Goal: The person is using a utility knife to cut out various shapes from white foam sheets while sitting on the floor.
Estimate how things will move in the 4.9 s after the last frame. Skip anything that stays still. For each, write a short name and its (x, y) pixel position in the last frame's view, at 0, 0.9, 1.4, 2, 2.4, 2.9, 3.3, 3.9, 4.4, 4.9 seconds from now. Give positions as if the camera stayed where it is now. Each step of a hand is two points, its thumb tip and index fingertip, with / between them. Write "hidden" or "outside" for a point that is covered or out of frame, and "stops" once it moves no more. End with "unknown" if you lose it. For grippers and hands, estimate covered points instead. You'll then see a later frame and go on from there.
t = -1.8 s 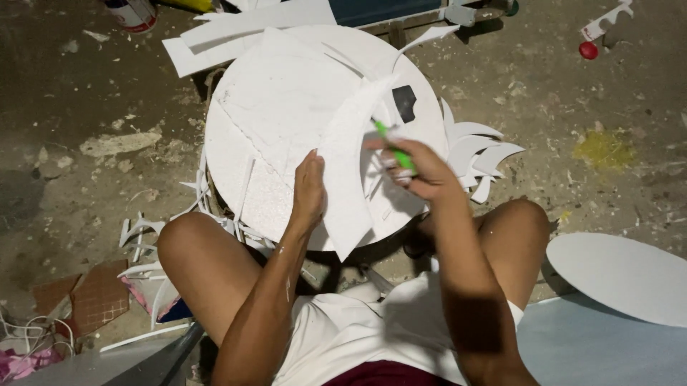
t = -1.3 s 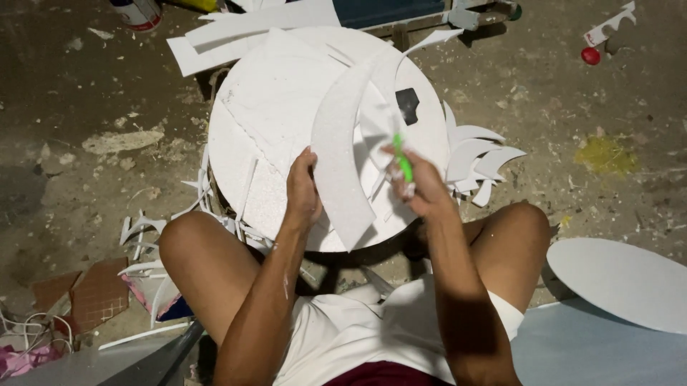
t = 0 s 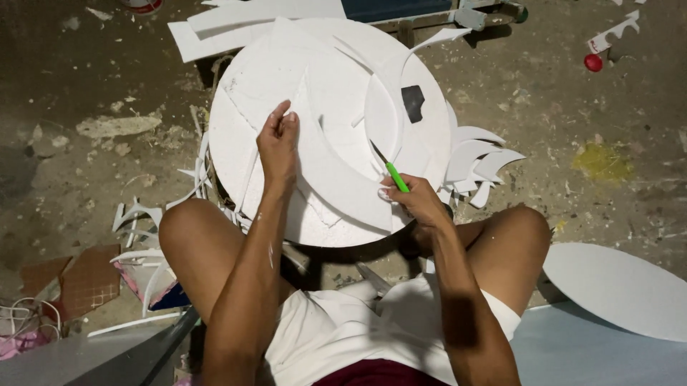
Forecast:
green utility knife: (395, 176) (333, 92) (347, 87) (355, 164) (381, 152) (382, 148) (371, 161) (473, 155) (506, 180) (432, 138)
curved white foam piece: (327, 175) (324, 178) (323, 175) (309, 181) (328, 134) (298, 97) (259, 89) (452, 102) (494, 135) (466, 153)
curved white foam piece: (382, 118) (382, 118) (382, 118) (382, 118) (382, 118) (382, 118) (382, 118) (382, 118) (382, 118) (395, 126)
thin curved foam strip: (394, 102) (394, 102) (394, 102) (394, 102) (394, 102) (394, 102) (394, 102) (403, 115) (332, 94) (125, 174)
left hand: (294, 117)/(286, 103) (299, 120)/(295, 106) (295, 120)/(291, 104) (278, 117)/(272, 105) (289, 124)/(290, 118) (303, 134)/(296, 127) (281, 126)/(273, 123) (382, 171)/(367, 154) (302, 144)/(296, 140) (256, 150)/(218, 134)
right hand: (384, 192)/(384, 184) (336, 108)/(335, 102) (351, 104)/(348, 97) (344, 174)/(347, 170) (359, 164)/(367, 156) (369, 153)/(367, 154) (354, 170)/(350, 169) (462, 154)/(460, 155) (501, 174)/(484, 179) (410, 152)/(433, 140)

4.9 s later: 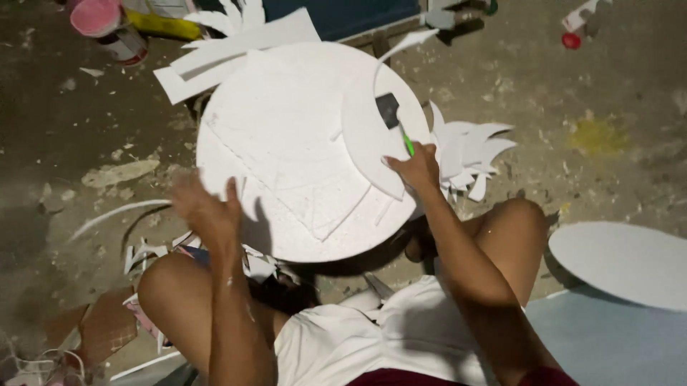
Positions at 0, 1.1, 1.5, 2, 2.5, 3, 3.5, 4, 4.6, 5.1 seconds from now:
green utility knife: (408, 145) (309, 122) (293, 114) (284, 129) (294, 135) (291, 158) (305, 177) (296, 146) (315, 192) (377, 175)
curved white foam piece: (365, 139) (301, 182) (295, 192) (289, 196) (292, 194) (286, 189) (288, 186) (273, 159) (267, 158) (262, 156)
left hand: (234, 181)/(195, 170) (280, 157)/(268, 143) (281, 159)/(272, 145) (277, 158)/(269, 145) (282, 158)/(274, 142) (275, 154)/(267, 138) (282, 149)/(255, 128) (274, 156)/(270, 152) (260, 153)/(257, 150) (256, 152)/(241, 145)
right hand: (388, 162)/(410, 147) (315, 138)/(313, 131) (297, 127)/(300, 119) (288, 143)/(294, 133) (298, 148)/(303, 137) (296, 171)/(301, 160) (310, 195)/(311, 179) (300, 161)/(301, 148) (322, 207)/(323, 194) (379, 191)/(378, 176)

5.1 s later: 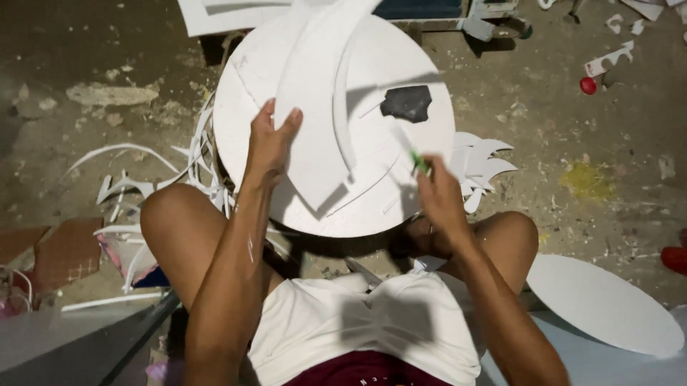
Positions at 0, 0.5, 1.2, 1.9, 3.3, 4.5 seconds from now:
green utility knife: (418, 161) (442, 74) (422, 137) (364, 97) (336, 89) (350, 97)
curved white foam piece: (309, 113) (345, 130) (335, 117) (331, 148) (326, 148) (325, 104)
curved foam strip with a flared tip: (341, 86) (444, 46) (395, 58) stops
left hand: (304, 107)/(283, 97) (327, 146)/(331, 133) (272, 95)/(240, 75) (313, 96)/(279, 92) (316, 103)/(298, 92) (330, 119)/(324, 116)
right hand: (417, 177)/(417, 162) (442, 56)/(425, 58) (401, 147)/(409, 149) (369, 117)/(365, 91) (350, 109)/(342, 85) (356, 114)/(357, 96)

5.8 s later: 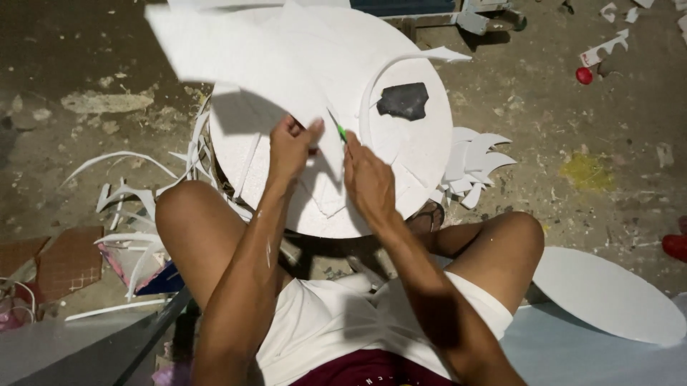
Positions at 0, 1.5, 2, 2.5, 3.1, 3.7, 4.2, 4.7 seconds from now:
green utility knife: (341, 132) (368, 120) (354, 133) (337, 107) (339, 118) (331, 122) (329, 127) (329, 144)
curved white foam piece: (263, 64) (275, 85) (244, 69) (246, 60) (249, 61) (231, 56) (222, 52) (204, 57)
thin curved foam strip: hidden (338, 60) (336, 79) stops
left hand: (320, 123)/(309, 120) (336, 132)/(327, 125) (320, 124)/(311, 120) (324, 125)/(313, 119) (319, 125)/(309, 118) (311, 121)/(300, 114) (307, 117)/(297, 113) (300, 113)/(290, 110)
right hand: (346, 154)/(347, 135) (370, 122)/(361, 129) (358, 153)/(358, 130) (343, 121)/(341, 102) (345, 132)/(341, 113) (337, 138)/(334, 119) (335, 145)/(334, 125) (333, 162)/(334, 145)

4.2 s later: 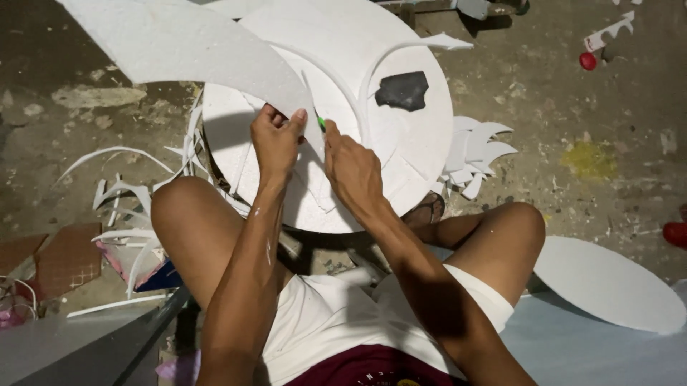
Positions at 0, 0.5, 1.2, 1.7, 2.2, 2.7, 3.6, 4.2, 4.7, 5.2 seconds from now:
green utility knife: (322, 123) (322, 141) (335, 132) (328, 134) (328, 160) (392, 147) (461, 140) (475, 133) (466, 140) (465, 137)
curved white foam piece: (209, 48) (191, 54) (207, 65) (191, 62) (181, 67) (268, 60) (444, 101) (462, 86) (450, 98) (447, 98)
curved foam strip with a flared tip: (388, 50) (388, 50) (388, 50) (388, 50) (388, 50) (388, 50) (388, 50) (76, 103) (90, 289) (90, 289)
thin curved foam strip: (328, 72) (328, 72) (328, 72) (328, 72) (328, 72) (328, 72) (342, 80) (138, 37) (102, 242) hidden
short foam stick: (245, 163) (245, 163) (245, 163) (245, 163) (245, 163) (245, 163) (245, 163) (245, 163) (244, 151) (112, 237)
left hand: (300, 113)/(290, 109) (293, 109)/(282, 106) (298, 109)/(285, 105) (295, 108)/(281, 103) (285, 107)/(269, 101) (337, 131)/(327, 125) (341, 144)/(339, 129) (148, 138)/(126, 123) (237, 176)/(225, 168) (352, 170)/(340, 130)
right hand: (329, 142)/(327, 121) (328, 159)/(328, 141) (341, 151)/(339, 128) (336, 153)/(331, 130) (332, 183)/(333, 165) (386, 151)/(385, 151) (449, 139)/(448, 146) (466, 130)/(461, 137) (457, 139)/(454, 147) (459, 136)/(456, 137)

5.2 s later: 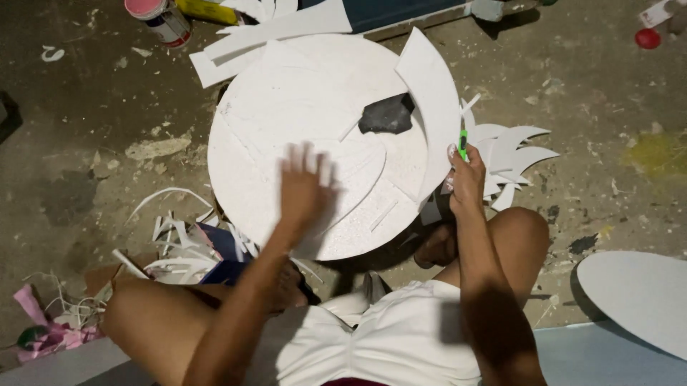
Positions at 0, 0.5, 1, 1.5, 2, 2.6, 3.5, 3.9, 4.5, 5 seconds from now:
green utility knife: (464, 145) (451, 148) (479, 150) (536, 162) (432, 148) (409, 159) (355, 186) (374, 173) (365, 170) (364, 170)
curved white foam piece: (438, 107) (420, 115) (440, 97) (488, 121) (481, 161) stops
dark sandpaper piece: (388, 115) (388, 115) (388, 115) (388, 115) (386, 111) (371, 120) (342, 171) stops
small foam sliver: (350, 131) (355, 132) (337, 136) (308, 138) stops
left hand: (340, 192)/(325, 156) (352, 147)/(355, 140) (360, 153)/(345, 138) (385, 198)/(384, 174) (372, 130)/(367, 102) (359, 132)/(357, 126) (336, 200)/(332, 180) stops
right hand: (454, 146)/(455, 146) (444, 155)/(446, 151) (457, 149)/(468, 155) (518, 161)/(519, 168) (429, 163)/(429, 157) (420, 166)/(418, 164) (364, 204)/(344, 185) (380, 189)/(363, 177) (365, 172)/(371, 179) (361, 171)/(372, 179)

